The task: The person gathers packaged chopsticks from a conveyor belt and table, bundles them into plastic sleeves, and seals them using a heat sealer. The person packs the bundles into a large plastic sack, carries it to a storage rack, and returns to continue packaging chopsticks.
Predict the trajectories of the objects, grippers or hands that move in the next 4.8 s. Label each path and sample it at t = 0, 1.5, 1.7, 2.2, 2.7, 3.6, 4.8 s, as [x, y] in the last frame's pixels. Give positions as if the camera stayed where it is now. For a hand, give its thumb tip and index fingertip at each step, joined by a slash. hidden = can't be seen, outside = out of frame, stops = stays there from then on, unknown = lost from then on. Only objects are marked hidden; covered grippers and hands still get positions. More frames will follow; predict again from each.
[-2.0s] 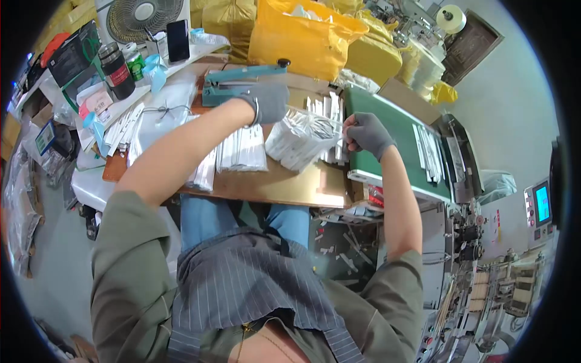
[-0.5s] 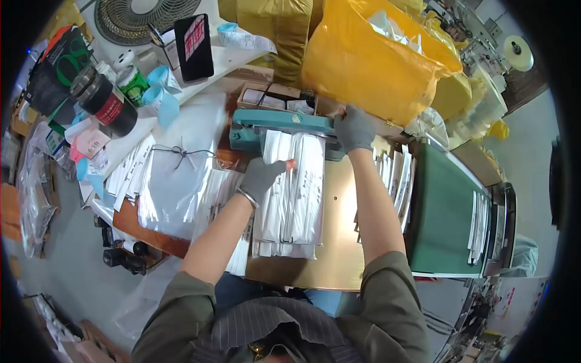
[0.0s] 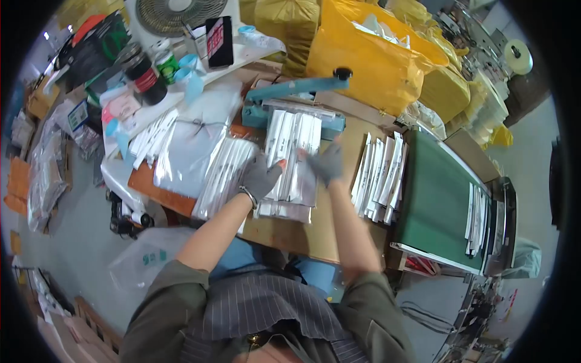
plastic-sleeved bundle of chopsticks: [290, 163] hidden [170, 264] stops
large translucent plastic sack: [150, 260] [124, 280] [130, 278] [128, 278] [129, 272] [106, 277] [106, 277]
roll of labels on blue backing: [113, 129] [113, 129] [113, 129] [113, 129] [113, 129] [142, 221] [137, 241]
left hand: [282, 164]/[266, 162] [99, 302]/[109, 305] [114, 303]/[124, 308] [101, 272]/[101, 276] [90, 269]/[90, 269] [109, 234]/[109, 229] [89, 270]/[88, 265]
right hand: [309, 143]/[334, 135] [131, 268]/[123, 251] [150, 287]/[136, 274] [165, 288]/[161, 287] [144, 213]/[136, 208] [118, 233]/[116, 218] [100, 260]/[108, 263]

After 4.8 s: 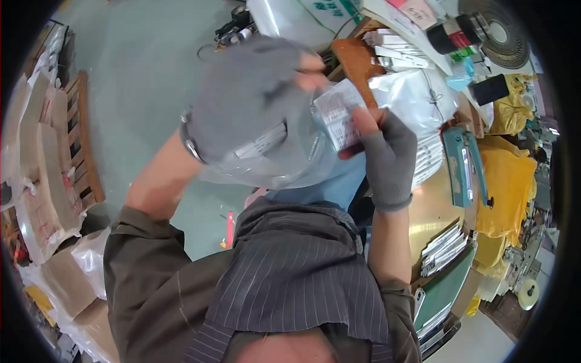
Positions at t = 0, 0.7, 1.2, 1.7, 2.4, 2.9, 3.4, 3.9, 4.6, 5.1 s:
large translucent plastic sack: [272, 159] [246, 144] [328, 155] stops
roll of labels on blue backing: [338, 113] [418, 191] [374, 89] [386, 35] outside stops
pile of paper-wrapped chopsticks: [443, 249] [443, 249] [443, 249] [443, 249] [443, 249] [443, 249] [442, 247] [433, 227] [428, 217] [428, 217]
left hand: [310, 86]/[315, 79] [238, 76]/[244, 79] [369, 29]/[377, 21] outside [455, 108]/[452, 108] [452, 210]/[449, 204] [448, 221]/[445, 216] [444, 228]/[444, 210] [436, 201]/[432, 185] [421, 236]/[419, 234]
right hand: [360, 109]/[345, 117] [443, 173]/[437, 175] [397, 48]/[394, 48] [417, 5]/[409, 5] [456, 136]/[447, 135] [540, 246]/[543, 250] [456, 241]/[461, 253] [442, 227]/[440, 236] [412, 265]/[410, 264] [418, 278]/[410, 277]

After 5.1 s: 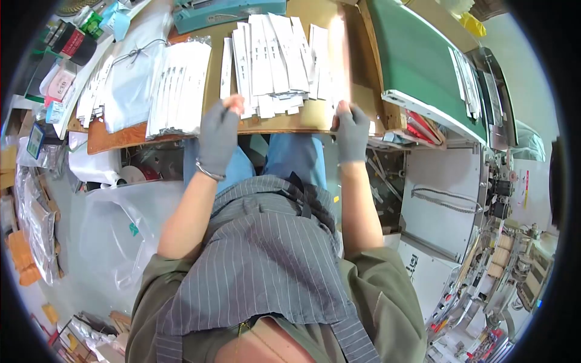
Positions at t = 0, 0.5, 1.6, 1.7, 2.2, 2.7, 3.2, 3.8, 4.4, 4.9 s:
white paper chopstick packet: [340, 64] [306, 131] [236, 98] [273, 74] hidden hidden hidden hidden hidden hidden
white paper chopstick packet: [321, 62] [321, 62] [321, 62] [321, 62] [321, 62] [324, 59] [320, 71] [307, 72] [321, 95] [307, 99]
white paper chopstick packet: [226, 69] [226, 69] [226, 69] [226, 69] [226, 69] [226, 69] [224, 56] [215, 64] stops
bare wooden chopsticks: hidden hidden [325, 98] [276, 89] [320, 68] [343, 59] [327, 64] [356, 51] [365, 86] [345, 70]
left hand: [237, 103]/[244, 100] [272, 145]/[272, 152] [239, 104]/[252, 107] [254, 80]/[265, 69] [214, 64]/[220, 62] [249, 83]/[258, 86] [230, 76]/[226, 78] [269, 105]/[280, 123] [284, 127]/[292, 143] [307, 104]/[313, 122]
right hand: [339, 103]/[333, 116] [342, 115]/[325, 122] [303, 101]/[302, 97] [261, 94]/[264, 75] outside [321, 45]/[323, 51] [321, 60]/[331, 63] [349, 28]/[339, 41] [360, 59]/[346, 64] [317, 65]/[310, 73]

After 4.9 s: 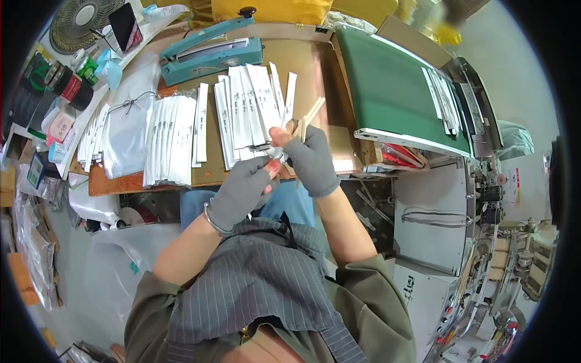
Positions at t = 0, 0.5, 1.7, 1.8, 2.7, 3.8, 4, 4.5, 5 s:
white paper chopstick packet: [277, 156] [231, 162] hidden hidden hidden hidden hidden hidden hidden
bare wooden chopsticks: [305, 129] [366, 105] [265, 137] [273, 129] [277, 106] [501, 193] [469, 262] [468, 269] hidden
few paper-wrapped chopsticks: hidden hidden [243, 103] [241, 112] [235, 128] [291, 171] [271, 128] [280, 140] [270, 151]
left hand: [274, 163]/[282, 177] [234, 168]/[241, 179] [244, 151]/[247, 157] [239, 156]/[241, 161] [204, 154]/[210, 156] [275, 163]/[283, 171] [251, 148]/[257, 153] [264, 155]/[265, 163] [293, 147]/[287, 156]
right hand: [279, 129]/[275, 134] [381, 79]/[372, 83] [250, 114]/[256, 110] [257, 103]/[259, 103] [265, 81]/[260, 88] [495, 189]/[490, 190] [470, 243]/[472, 242] [465, 258]/[477, 268] [471, 266]/[479, 270]

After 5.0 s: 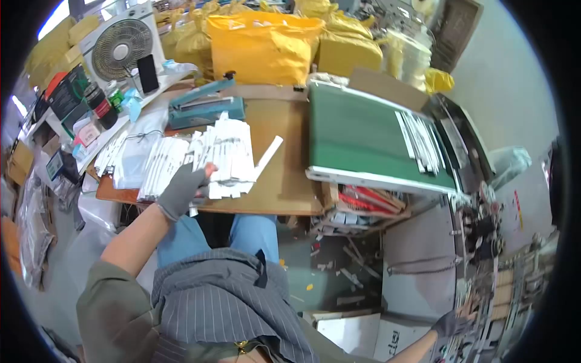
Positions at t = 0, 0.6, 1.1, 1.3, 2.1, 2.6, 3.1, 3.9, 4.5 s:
white tissue: hidden hidden [80, 125] [80, 125] [80, 125] [85, 122] [85, 99] [172, 130] [159, 146]
left hand: [211, 161]/[214, 171] [207, 51]/[211, 56] [110, 153]/[110, 149] [115, 150]/[114, 147] [78, 149]/[70, 150] [76, 118]/[76, 114] [67, 94]/[69, 88] [132, 148]/[152, 121] [16, 171]/[34, 172]
right hand: [462, 308]/[473, 311] [299, 250]/[302, 243] [238, 204]/[239, 194] [246, 222]/[246, 212] [265, 232]/[266, 227] [244, 228]/[248, 224] [179, 123]/[185, 113] [164, 117]/[170, 108] [31, 157]/[32, 185]

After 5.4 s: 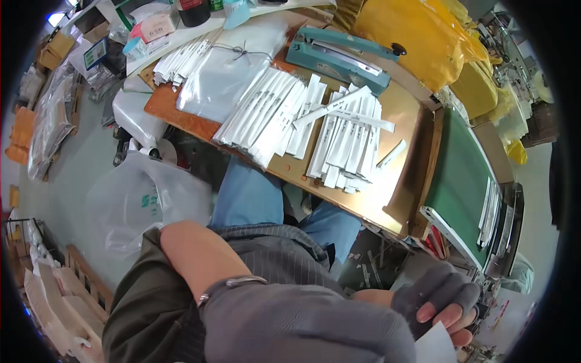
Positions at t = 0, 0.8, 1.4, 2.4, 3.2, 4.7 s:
white tissue: [436, 347] [404, 188] outside hidden hidden hidden
left hand: outside [395, 222]/[392, 175] outside unknown
right hand: [466, 340]/[431, 332] [363, 315]/[431, 173] outside [454, 358]/[439, 348] [452, 310]/[436, 305] [433, 299]/[415, 288]

